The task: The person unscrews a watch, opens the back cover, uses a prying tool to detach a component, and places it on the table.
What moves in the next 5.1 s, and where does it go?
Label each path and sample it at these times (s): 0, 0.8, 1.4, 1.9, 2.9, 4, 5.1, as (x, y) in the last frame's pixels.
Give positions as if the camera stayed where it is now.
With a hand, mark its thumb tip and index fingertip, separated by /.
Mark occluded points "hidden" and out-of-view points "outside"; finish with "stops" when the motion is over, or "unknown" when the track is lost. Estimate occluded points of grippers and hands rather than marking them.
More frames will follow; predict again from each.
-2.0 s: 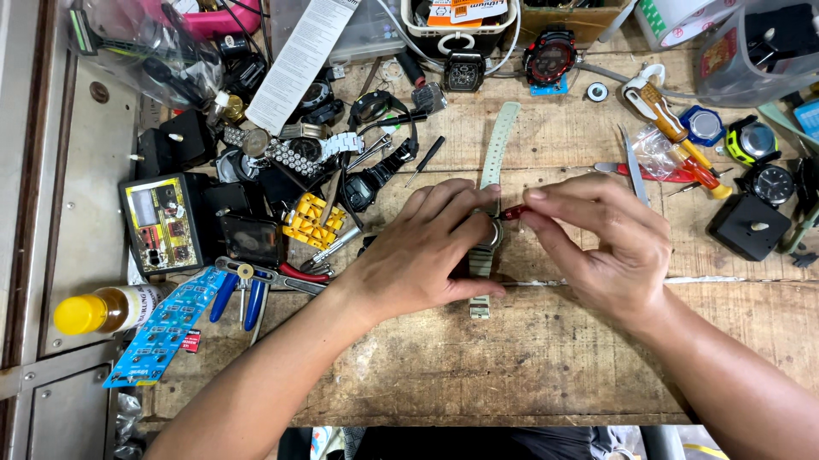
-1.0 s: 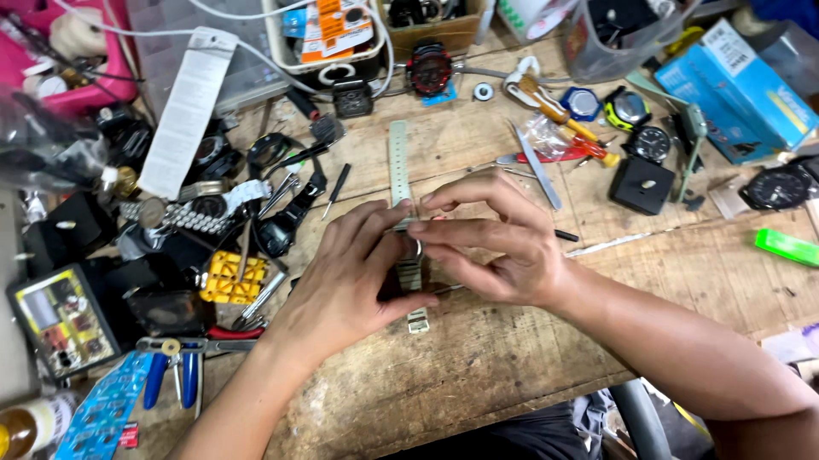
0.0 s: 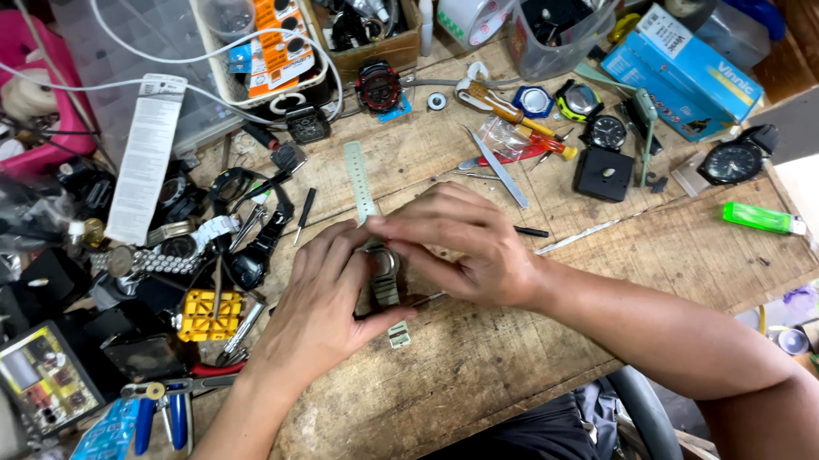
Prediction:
red precision screwdriver: hidden (391, 229) (426, 207) (412, 245) (396, 244) (410, 236) (434, 216)
left hand: (414, 317)/(376, 257) (408, 323)/(370, 265) (409, 321)/(367, 270) (411, 323)/(362, 274) (412, 328)/(365, 273) (407, 322)/(371, 269) (402, 312)/(362, 265)
right hand: (392, 251)/(378, 228) (397, 238)/(385, 206) (422, 220)/(399, 191) (391, 255)/(383, 241) (390, 264)/(397, 231) (399, 255)/(389, 239) (416, 236)/(406, 228)

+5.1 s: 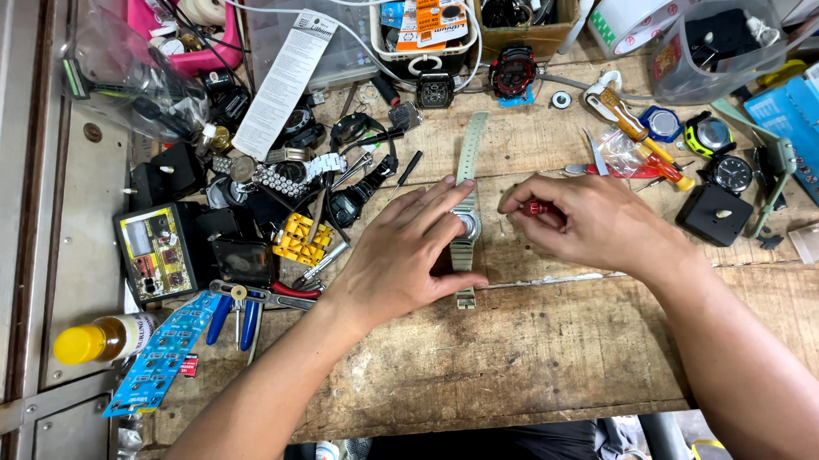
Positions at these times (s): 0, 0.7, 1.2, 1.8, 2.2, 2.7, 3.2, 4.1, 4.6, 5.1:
red precision screwdriver: (540, 208) (546, 202) (509, 216) (512, 222) (514, 218) (514, 217) (511, 217) (510, 214) (512, 213) (515, 219)
left hand: (488, 288)/(458, 235) (486, 283)/(456, 236) (492, 285)/(475, 184) stops
right hand: (517, 223)/(506, 212) (518, 210)/(521, 196) (481, 230)/(488, 207) (477, 231)/(481, 217) (483, 219)/(483, 216) (481, 218)/(479, 227) (483, 217)/(478, 232) (483, 216)/(480, 233) (483, 218)/(478, 236) (492, 226)/(483, 233)

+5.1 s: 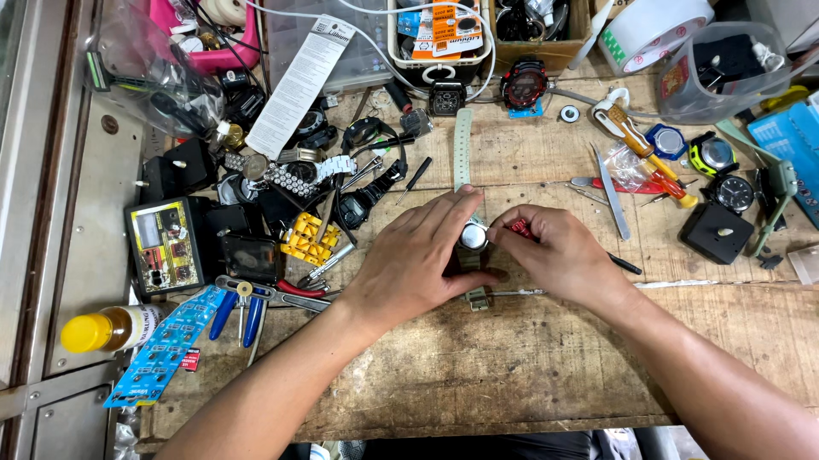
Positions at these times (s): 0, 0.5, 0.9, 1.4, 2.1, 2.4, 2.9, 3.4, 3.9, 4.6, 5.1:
red precision screwdriver: (521, 227) (524, 224) (548, 212) (580, 206) (573, 232) (569, 236) (613, 195) (596, 221) (565, 219) (607, 207) (601, 208)
round metal watch back cover: (473, 236) (475, 233) (494, 221) (530, 208) (527, 223) (528, 224) (565, 193) (562, 220) stops
right hand: (498, 233)/(489, 241) (500, 232)/(490, 246) (516, 217)/(510, 228) (553, 213)/(554, 211) (560, 238)/(569, 233) (558, 238)/(570, 240) (593, 212)/(592, 210) (582, 245)/(587, 234) (538, 229)/(539, 220) (581, 215)/(579, 209) (564, 246)/(576, 219)

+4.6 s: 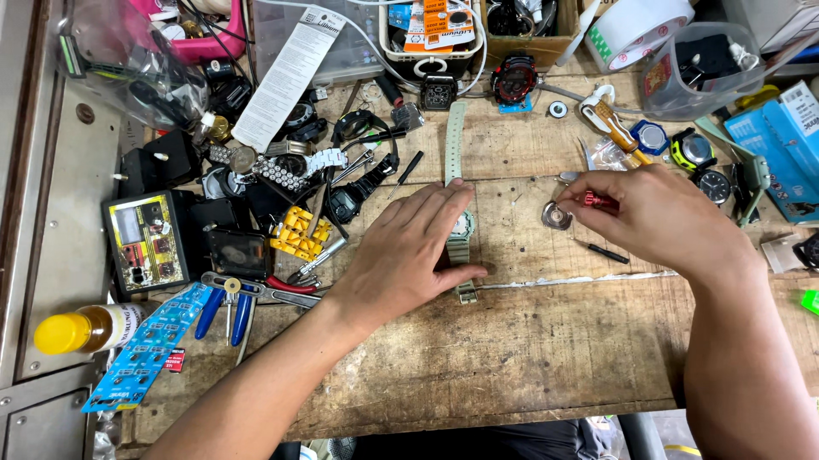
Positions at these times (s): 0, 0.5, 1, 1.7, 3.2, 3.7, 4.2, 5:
red precision screwdriver: (596, 201) (591, 202) (566, 196) (531, 221) (569, 202) (549, 234) (558, 210) (549, 201)
round metal watch back cover: (557, 216) (553, 219) (531, 204) hidden (526, 203) stops
right hand: (571, 209)/(569, 204) (555, 240)/(566, 213) (538, 225)/(543, 195) (514, 229)/(521, 219) (544, 213)/(542, 199) (527, 255)/(528, 249) (540, 231)/(544, 218) (545, 213)/(520, 199)

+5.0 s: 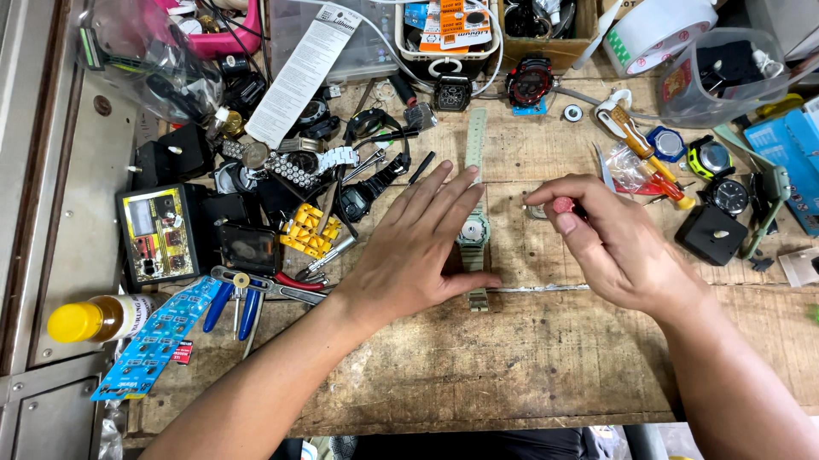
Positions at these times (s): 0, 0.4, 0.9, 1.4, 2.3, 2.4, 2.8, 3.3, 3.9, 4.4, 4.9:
red precision screwdriver: (562, 206) (538, 221) (524, 219) (522, 219) (512, 214) (510, 216) (511, 216) (525, 211) (521, 220) (527, 234) (522, 250)
left hand: (502, 286)/(480, 187) (502, 287)/(475, 212) (498, 289)/(465, 234) (497, 288)/(469, 219) (495, 287)/(469, 219) (495, 287)/(469, 220) (495, 287)/(469, 223) stops
right hand: (558, 217)/(532, 202) (546, 218)/(553, 198) (534, 217)/(543, 200) (532, 216)/(540, 199) (527, 215)/(528, 183) (528, 215)/(524, 192) (520, 219)/(521, 195) (542, 213)/(546, 185) (538, 215)/(546, 195) (543, 233)/(533, 226) (517, 269)/(511, 243)

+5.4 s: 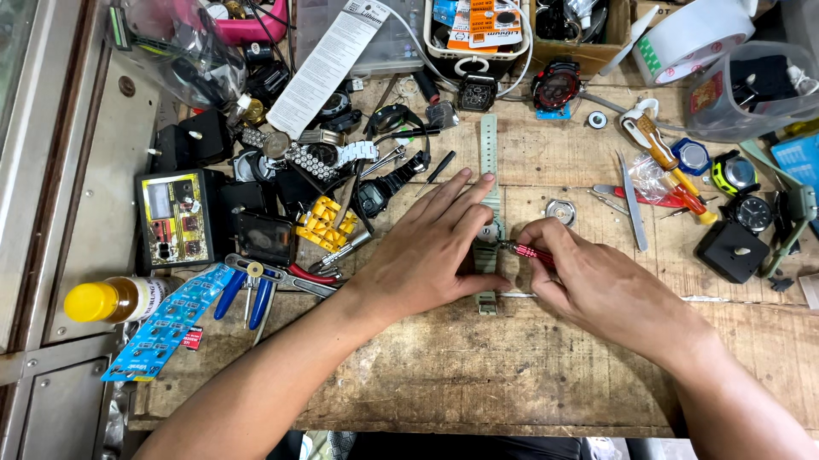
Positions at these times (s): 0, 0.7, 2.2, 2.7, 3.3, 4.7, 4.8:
red precision screwdriver: (535, 253) (553, 253) (522, 221) (509, 222) (501, 218) (505, 214) (508, 206)
left hand: (511, 293)/(483, 227) (508, 294)/(485, 223) (508, 293)/(490, 216) (510, 291)/(493, 208) (510, 291)/(496, 195) stops
right hand: (524, 273)/(529, 247) (534, 268)/(526, 244) (523, 223)/(514, 207) (511, 227)/(521, 199) (502, 228)/(512, 200) (497, 227)/(507, 190) (503, 223)/(518, 175)

